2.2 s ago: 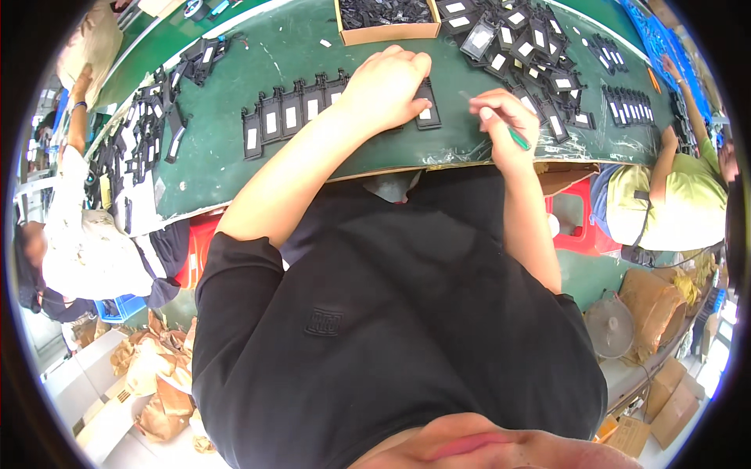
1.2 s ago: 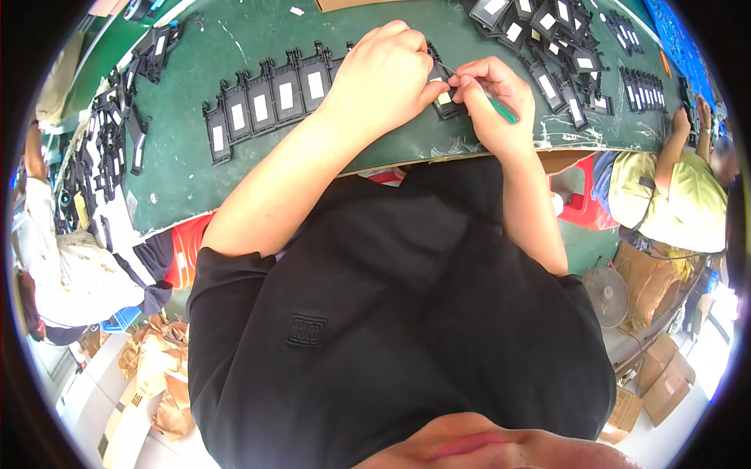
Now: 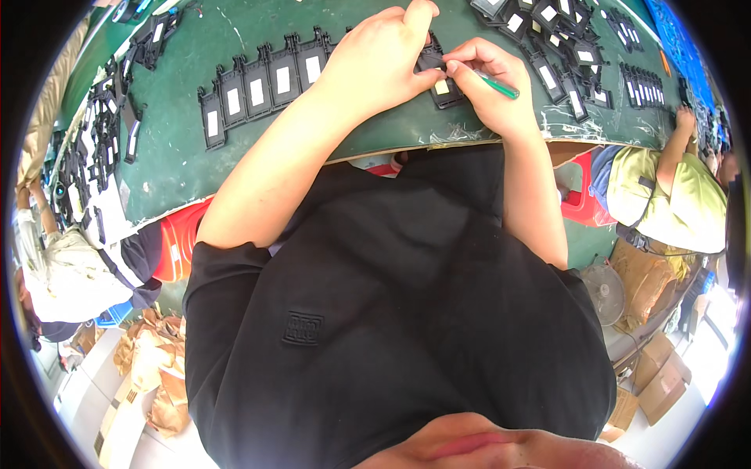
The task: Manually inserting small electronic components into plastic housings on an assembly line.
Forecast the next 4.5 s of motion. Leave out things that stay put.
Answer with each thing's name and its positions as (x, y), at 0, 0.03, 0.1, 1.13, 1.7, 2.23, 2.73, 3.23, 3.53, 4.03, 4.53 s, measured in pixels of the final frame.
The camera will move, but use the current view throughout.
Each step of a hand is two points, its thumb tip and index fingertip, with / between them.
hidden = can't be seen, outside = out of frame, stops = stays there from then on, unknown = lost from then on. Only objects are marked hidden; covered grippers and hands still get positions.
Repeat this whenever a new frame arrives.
green-handled pick tool: (493, 83) (493, 83) (496, 84) (497, 74) (483, 58) (517, 112) (547, 103) (526, 63) (525, 70) (523, 82) (521, 94)
black plastic housing with label: (440, 81) (439, 81) (440, 81) (439, 82) (437, 81) (478, 78) (512, 66) (508, 63) (505, 61) (501, 57) hidden
left hand: (441, 68)/(433, 16) (442, 68)/(434, 16) (440, 69)/(434, 17) (437, 69)/(433, 16) (435, 65)/(427, 17) (213, 73)/(175, 74) (242, 107)/(205, 96) (278, 69)/(244, 43) (427, 6)/outside (425, 11)/outside (438, 57)/(426, 38)
right hand: (451, 65)/(449, 64) (450, 66)/(449, 64) (451, 65)/(449, 64) (448, 58)/(443, 61) (445, 56)/(442, 60) (497, 90)/(494, 84) (517, 65)/(516, 65) (497, 39)/(499, 45) (563, 45)/(541, 85) (516, 62)/(504, 86) (485, 74)/(486, 64)

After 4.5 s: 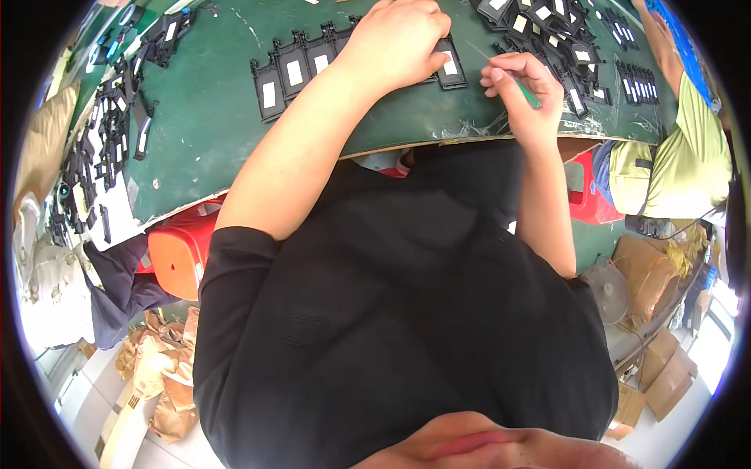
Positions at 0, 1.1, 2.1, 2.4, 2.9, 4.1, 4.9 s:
green-handled pick tool: (524, 91) (507, 85) (505, 88) (504, 84) (496, 83) (494, 86) (503, 87)
right hand: (491, 72)/(492, 64) (481, 63)/(474, 62) (479, 64)/(475, 63) (479, 61)/(475, 63) (473, 65)/(473, 60) (472, 68)/(474, 63) (479, 70)/(479, 65)

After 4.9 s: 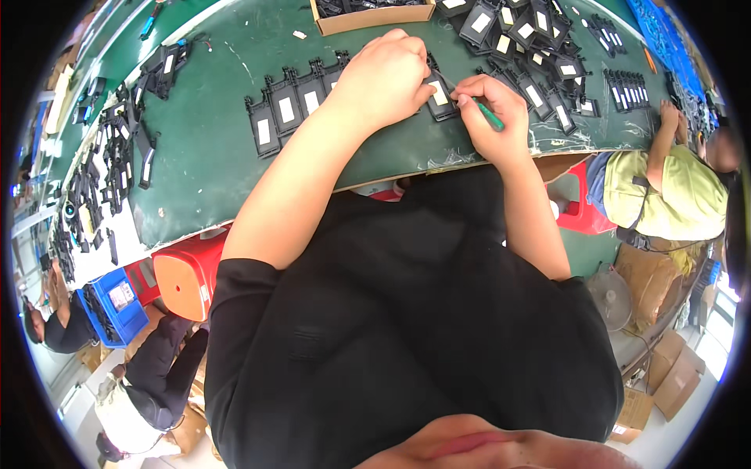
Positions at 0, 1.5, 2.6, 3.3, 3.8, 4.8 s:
green-handled pick tool: (487, 114) (486, 107) (488, 105) (484, 94) (478, 132) (614, 142)
black plastic housing with label: (439, 94) (437, 94) (437, 94) (436, 93) (438, 95) (595, 106)
black plastic housing with label: hidden hidden hidden hidden (403, 90) (426, 93)
left hand: (426, 86)/(422, 71) (430, 85)/(423, 47) (432, 86)/(423, 51) (432, 85)/(422, 52) (391, 75)/(398, 47) (414, 79)/(413, 61)
right hand: (463, 98)/(463, 93) (456, 94)/(455, 93) (458, 95)/(455, 94) (451, 87)/(449, 85) (458, 121)/(454, 110) (611, 126)/(611, 118)

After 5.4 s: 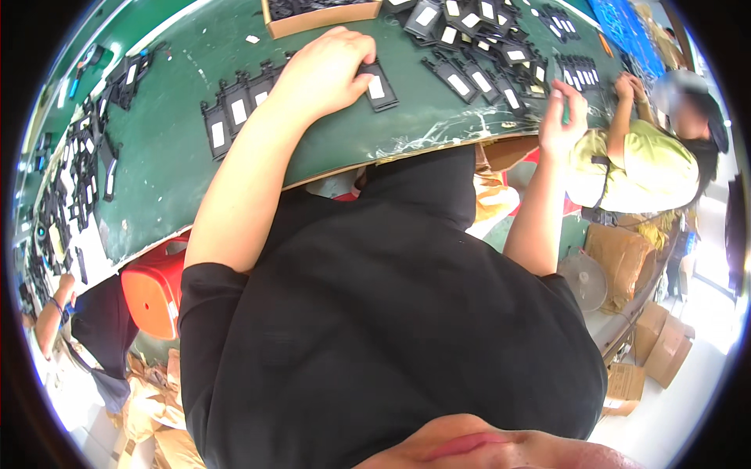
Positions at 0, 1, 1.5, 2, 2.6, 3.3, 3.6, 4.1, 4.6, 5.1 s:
green-handled pick tool: (564, 108) (444, 96) (441, 94) (444, 89) (438, 94) (437, 89) (437, 83) (423, 126) (453, 132) (563, 94)
black plastic housing with label: (375, 86) (388, 89) (388, 88) (387, 88) (384, 88) (384, 89) (382, 88) (389, 88) (417, 89) (542, 74)
black plastic housing with label: hidden hidden hidden hidden hidden hidden hidden (318, 80) (363, 83) (365, 84)
left hand: (365, 75)/(362, 59) (377, 82)/(363, 78) (377, 82)/(365, 77) (378, 81)/(366, 75) (376, 74)/(373, 43) (374, 77)/(367, 53) (363, 73)/(364, 59) (310, 73)/(314, 46) (352, 82)/(348, 57) (352, 84)/(350, 62)
right hand: (557, 93)/(556, 83) (412, 77)/(402, 73) (411, 78)/(401, 74) (412, 74)/(401, 73) (403, 80)/(396, 80) (403, 78)/(394, 81) (400, 74)/(388, 79) (402, 121)/(400, 108) (439, 117)/(434, 106) (557, 85)/(559, 80)

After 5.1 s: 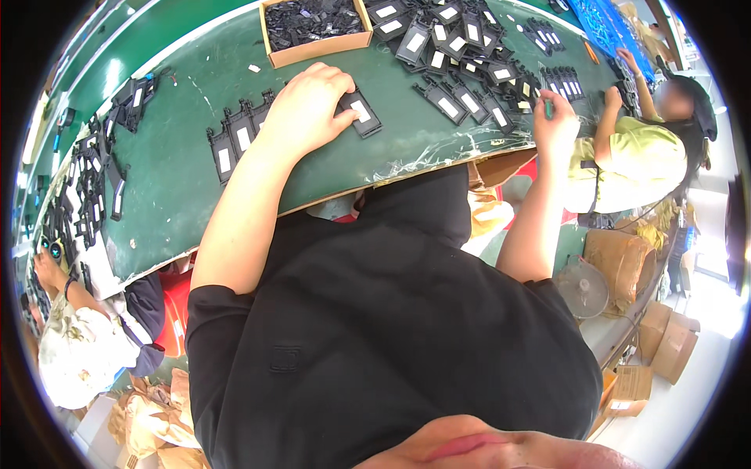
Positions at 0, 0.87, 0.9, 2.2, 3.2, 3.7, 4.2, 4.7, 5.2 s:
green-handled pick tool: (548, 107) (419, 113) (421, 112) (413, 117) (414, 116) (413, 116) (414, 116) (409, 108) (402, 124)
left hand: (349, 112)/(346, 90) (354, 113)/(345, 96) (355, 113)/(346, 97) (357, 114)/(347, 105) (359, 107)/(346, 73) (360, 108)/(348, 76) (360, 108)/(345, 77) (360, 108)/(347, 77) (341, 104)/(351, 81)
right hand: (542, 99)/(544, 93) (387, 100)/(386, 104) (387, 101)/(387, 104) (383, 101)/(386, 110) (379, 104)/(382, 111) (378, 106)/(380, 112) (379, 105)/(380, 113) (374, 100)/(376, 109) (368, 114)/(376, 115)

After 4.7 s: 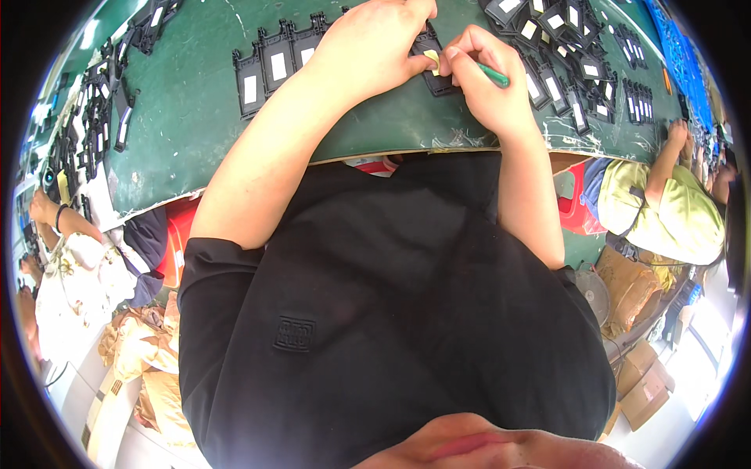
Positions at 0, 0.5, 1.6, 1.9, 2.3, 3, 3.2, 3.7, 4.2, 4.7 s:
green-handled pick tool: (489, 73) (479, 89) (586, 159) (640, 130) (625, 111) (499, 85) (500, 86) (497, 89) (496, 90) (504, 88)
black plastic housing with label: (434, 64) (435, 58) (533, 89) (620, 100) hidden hidden hidden hidden hidden hidden
black plastic housing with label: hidden hidden (401, 47) (432, 59) (433, 60) (435, 66) stops
left hand: (432, 56)/(424, 16) (408, 46)/(425, 23) (394, 34)/outside (419, 46)/(416, 14) (429, 52)/(421, 26) (429, 57)/(415, 35) (433, 60)/(416, 48) (440, 59)/(421, 45) (434, 59)/(413, 49) (434, 58)/(418, 37)
right hand: (450, 51)/(450, 62) (441, 66)/(449, 70) (558, 127)/(568, 124) (630, 106)/(635, 105) (620, 79)/(615, 72) (470, 53)/(464, 64) (470, 50)/(465, 65) (468, 53)/(463, 70) (468, 54)/(463, 71) (468, 51)/(460, 64)

